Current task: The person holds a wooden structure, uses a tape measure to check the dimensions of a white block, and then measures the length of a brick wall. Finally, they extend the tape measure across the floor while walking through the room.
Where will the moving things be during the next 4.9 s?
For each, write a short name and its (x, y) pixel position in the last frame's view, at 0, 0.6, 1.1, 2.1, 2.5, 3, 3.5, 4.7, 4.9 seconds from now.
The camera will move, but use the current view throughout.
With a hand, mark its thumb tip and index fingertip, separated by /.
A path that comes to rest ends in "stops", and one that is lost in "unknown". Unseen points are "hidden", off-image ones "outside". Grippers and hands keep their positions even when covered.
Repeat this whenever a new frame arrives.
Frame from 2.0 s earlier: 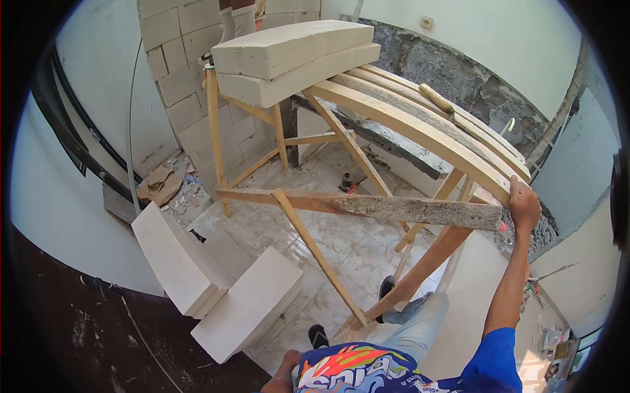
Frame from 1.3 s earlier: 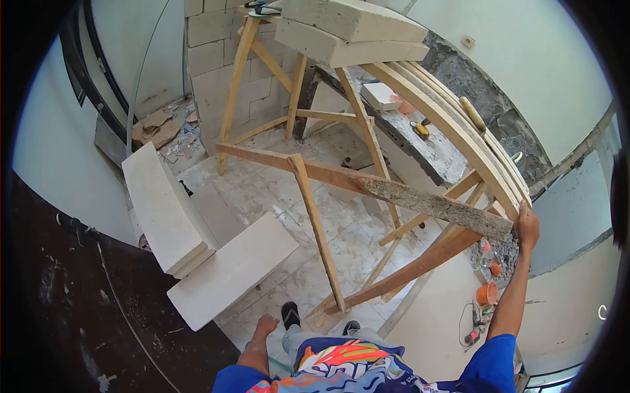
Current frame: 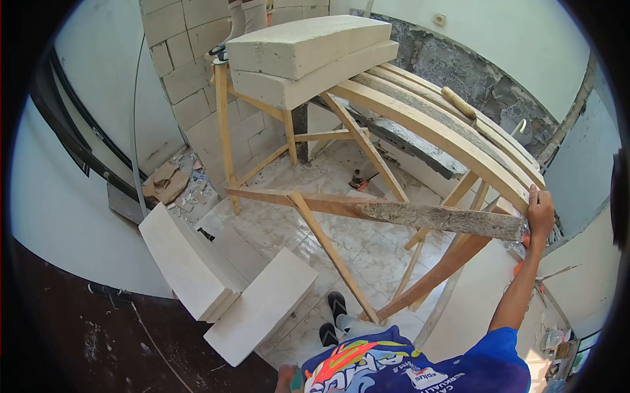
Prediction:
left hand: (297, 370)/(296, 368) (306, 304)/(300, 307) (300, 300)/(296, 303) (281, 330)/(261, 323) stops

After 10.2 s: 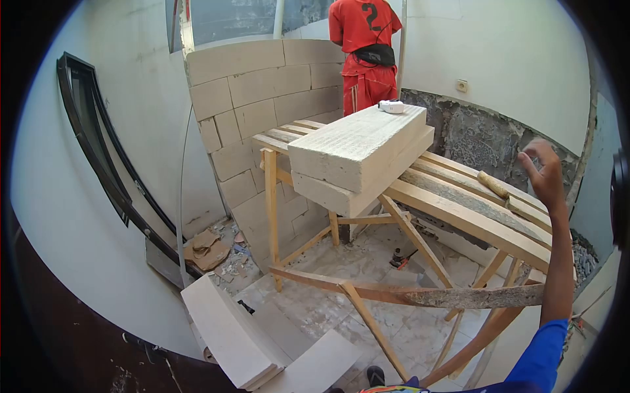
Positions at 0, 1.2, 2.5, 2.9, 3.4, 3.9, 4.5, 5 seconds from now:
white tape measure: (392, 106) (383, 105) (296, 126) (253, 293) (262, 318) (244, 334) (211, 304) (209, 297)
left hand: (297, 372)/(281, 370) outside (233, 275)/(226, 263) (245, 292)/(254, 269) (274, 318)/(261, 307) (250, 330)/(248, 326) (212, 298)/(214, 298) (211, 291)/(210, 290)
right hand: (523, 159)/(528, 158) (386, 107)/(383, 99) (299, 144)/(287, 123) (260, 293)/(257, 287) (262, 316)/(267, 312) (227, 264)/(231, 258) (257, 156)/(264, 134) (298, 147)/(325, 142)

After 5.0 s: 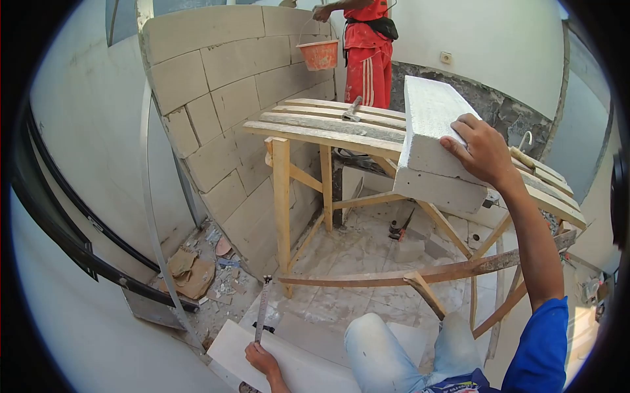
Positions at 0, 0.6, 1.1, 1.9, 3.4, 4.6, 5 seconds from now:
white tape measure: (258, 351) (255, 353) (289, 367) (351, 380) (360, 392) outside outside
left hand: (256, 343)/(254, 342) (253, 346)/(253, 345) (269, 361)/(273, 359) (342, 370)/(342, 368) (361, 389)/(357, 388) outside (306, 388)/(303, 392)
right hand: (445, 139)/(459, 131) (448, 141)/(465, 139) (454, 142)/(465, 125) (473, 155)/(486, 136) (353, 278)/(352, 280) (418, 280)/(425, 269) (395, 271)/(399, 269)

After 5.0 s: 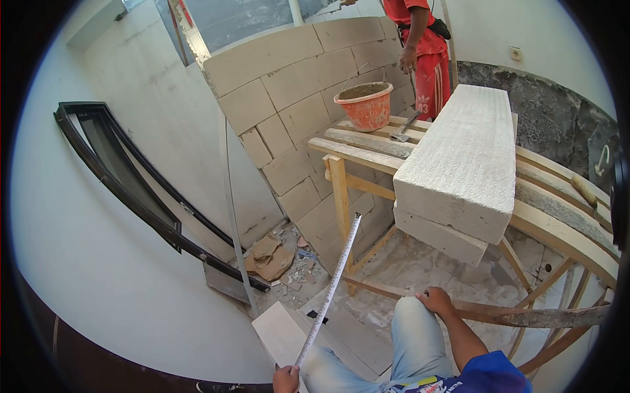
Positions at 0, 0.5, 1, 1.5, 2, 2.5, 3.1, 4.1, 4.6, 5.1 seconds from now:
white tape measure: (293, 374) (241, 311) (211, 243) (227, 177) (232, 157) (230, 159) (232, 156) (235, 159) (257, 255) (307, 350)
left hand: (296, 367)/(294, 370) (246, 303)/(243, 310) (217, 236)/(214, 242) (233, 175)/(228, 178) (236, 156)/(231, 158) (235, 157)/(229, 159) (237, 154)/(232, 158) (240, 157)/(236, 161) (260, 250)/(262, 254) (296, 339)/(303, 339)

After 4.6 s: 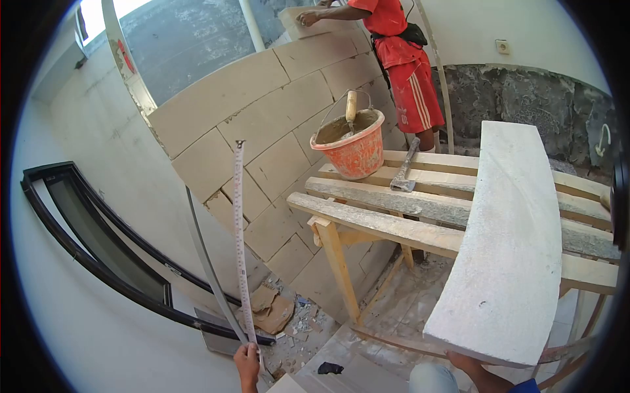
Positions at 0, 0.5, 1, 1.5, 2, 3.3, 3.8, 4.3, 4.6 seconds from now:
white tape measure: (251, 351) outside outside outside outside outside outside outside outside
left hand: (253, 345)/(256, 347) outside outside outside outside outside outside outside outside
right hand: (444, 353)/(451, 346) (447, 364)/(452, 359) (430, 376)/(437, 363) outside outside outside outside outside outside

